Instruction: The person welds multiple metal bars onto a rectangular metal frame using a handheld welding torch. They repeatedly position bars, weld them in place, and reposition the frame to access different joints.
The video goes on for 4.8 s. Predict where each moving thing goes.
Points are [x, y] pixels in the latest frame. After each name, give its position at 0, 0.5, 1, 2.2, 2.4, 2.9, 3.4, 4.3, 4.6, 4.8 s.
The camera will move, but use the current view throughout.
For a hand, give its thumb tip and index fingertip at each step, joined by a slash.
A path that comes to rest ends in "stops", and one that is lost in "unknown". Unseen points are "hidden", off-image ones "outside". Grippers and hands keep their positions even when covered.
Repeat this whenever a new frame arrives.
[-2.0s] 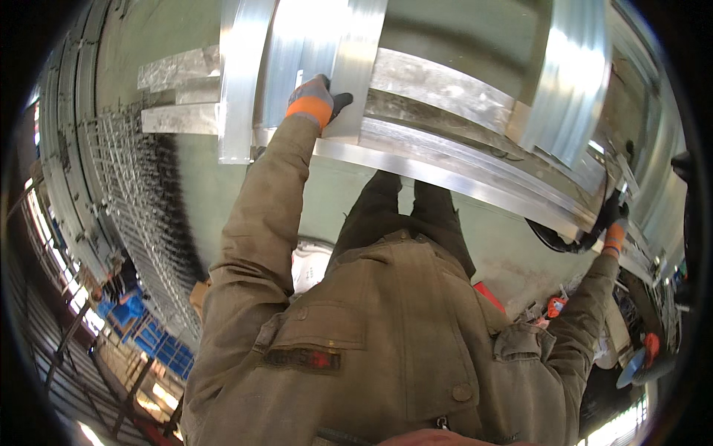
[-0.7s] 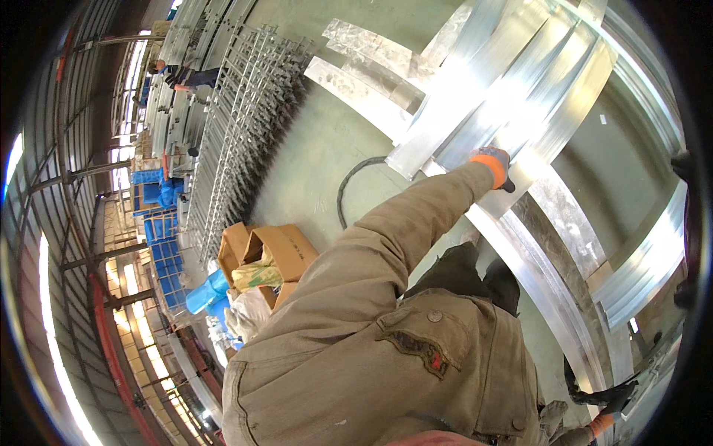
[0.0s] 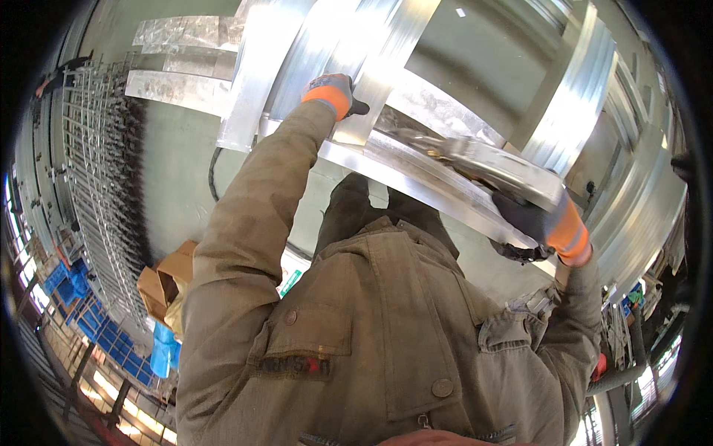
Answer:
handheld welding torch: [490, 167] [416, 133] [410, 133] [411, 136] [412, 133] [418, 137] [423, 136] [439, 132] [495, 148] [501, 202]
right hand: [503, 203]/[501, 182] [433, 157]/[421, 143] [429, 155]/[414, 141] [437, 155]/[431, 145] [432, 154]/[423, 141] [438, 146]/[423, 142] [441, 159]/[423, 141] [453, 155]/[438, 137] [491, 178]/[491, 153] [487, 219]/[503, 201]

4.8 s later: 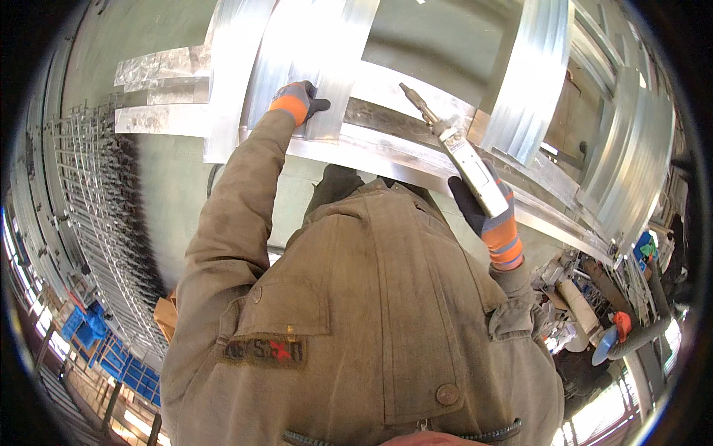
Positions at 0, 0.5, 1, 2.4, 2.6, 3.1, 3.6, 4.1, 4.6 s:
handheld welding torch: [466, 162] [472, 160] [437, 115] [372, 117] [372, 118] [374, 114] [370, 119] [374, 118] [378, 117]
left hand: [329, 105]/[310, 97] [324, 113]/[309, 100] [328, 164]/[290, 156] [358, 167]/[302, 156] [356, 168]/[302, 156] [346, 168]/[302, 153] [328, 182]/[302, 150] stops
right hand: [456, 181]/[466, 160] [465, 183]/[473, 160] [452, 144]/[436, 120] [385, 138]/[376, 125] [384, 137]/[376, 126] [388, 133]/[380, 127] stops

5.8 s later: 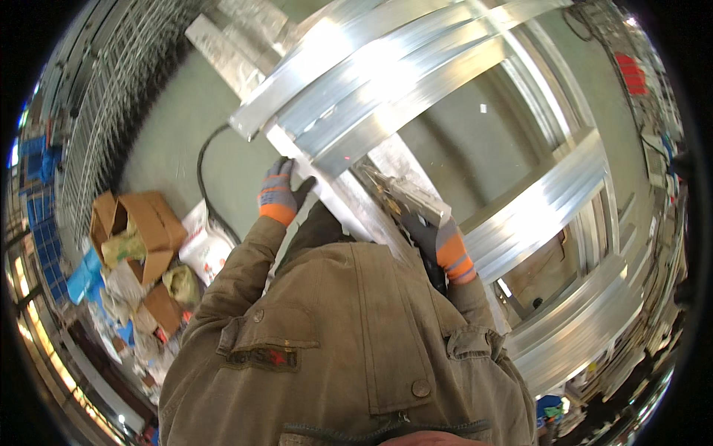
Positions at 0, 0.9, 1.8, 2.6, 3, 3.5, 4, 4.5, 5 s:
handheld welding torch: [412, 197] [407, 256] [411, 268] [416, 263] [417, 259] [417, 261] [436, 281] [460, 256] [474, 227]
aluminum louver slat: [317, 50] [322, 28] [434, 122] [439, 123] [439, 123] [438, 119] [426, 127] [415, 137] [408, 142]
left hand: [311, 181]/[292, 160] [280, 107]/[270, 90] [365, 163]/[361, 150] [382, 164]/[374, 149] [383, 166]/[375, 151] [379, 161]/[372, 148] [371, 163]/[361, 153] [365, 171]/[354, 161] [359, 172]/[348, 162]
right hand: [408, 222]/[409, 207] [391, 267]/[402, 261] [388, 279]/[405, 269] [397, 279]/[412, 267] [400, 273]/[416, 261] [403, 269]/[419, 251] [416, 291]/[430, 280] [444, 272]/[452, 255] [462, 251]/[463, 238]

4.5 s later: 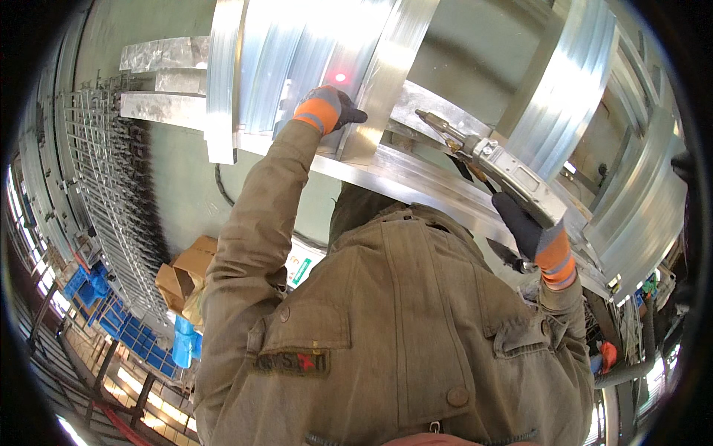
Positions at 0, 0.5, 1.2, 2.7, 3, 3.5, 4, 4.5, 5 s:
handheld welding torch: [510, 176] [511, 131] [420, 141] [407, 154] [409, 151] [413, 152] [418, 158] [423, 154] [421, 147]
left hand: [363, 119]/[347, 114] [358, 124]/[341, 120] [356, 124]/[338, 119] [358, 124]/[341, 116] [352, 120]/[339, 121] [356, 122]/[336, 120] [356, 123]/[336, 120] [355, 121]/[334, 120] [312, 98]/[307, 97]
right hand: [499, 204]/[501, 178] [510, 167]/[505, 150] [430, 163]/[417, 146] [433, 163]/[423, 150] [429, 170]/[414, 159] [437, 164]/[416, 157] [451, 161]/[444, 158] [441, 173]/[435, 162] [435, 172]/[421, 154]

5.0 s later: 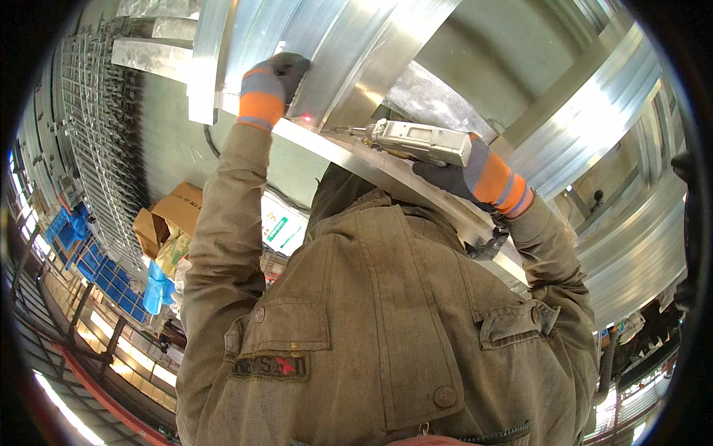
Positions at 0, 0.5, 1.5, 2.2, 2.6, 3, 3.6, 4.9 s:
handheld welding torch: [414, 140] [400, 140] [402, 139] [409, 140] [408, 142] [414, 143] [421, 144] [470, 230]
aluminum louver slat: [209, 33] [213, 36] [212, 43] [209, 44] [211, 44] [211, 43] [213, 40] outside
left hand: [306, 64]/[302, 61] [237, 68]/[199, 60] [226, 72]/[207, 61] [220, 70]/[202, 61] [223, 71]/[203, 61] [222, 71]/[202, 60] [216, 64]/[199, 61] [282, 66]/[264, 52]
right hand: [423, 172]/[413, 147] [410, 171]/[397, 149] [422, 162]/[412, 146] [442, 145]/[426, 140] [430, 148]/[409, 144] [438, 146]/[419, 142] [443, 156]/[428, 144] [450, 248]/[464, 234]

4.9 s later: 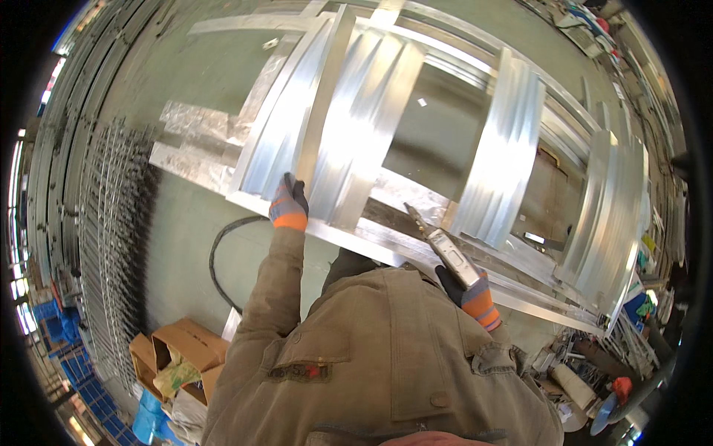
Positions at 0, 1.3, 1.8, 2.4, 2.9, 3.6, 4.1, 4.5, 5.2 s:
handheld welding torch: [448, 252] [467, 253] [484, 247] [489, 220] [431, 214] [413, 222] [411, 223] [411, 226] [411, 229]
aluminum louver slat: [321, 100] [409, 137] [397, 160] [395, 164] stops
left hand: [301, 183]/[287, 174] [382, 198]/[371, 190] [381, 195]/[367, 188] [377, 201]/[362, 199] stops
right hand: [440, 272]/[445, 257] [460, 270]/[465, 256] [475, 266]/[478, 247] [488, 239]/[483, 223] [439, 229]/[431, 221] [423, 235]/[415, 228] [422, 236]/[412, 229] [422, 239]/[414, 232] [429, 234]/[415, 227]

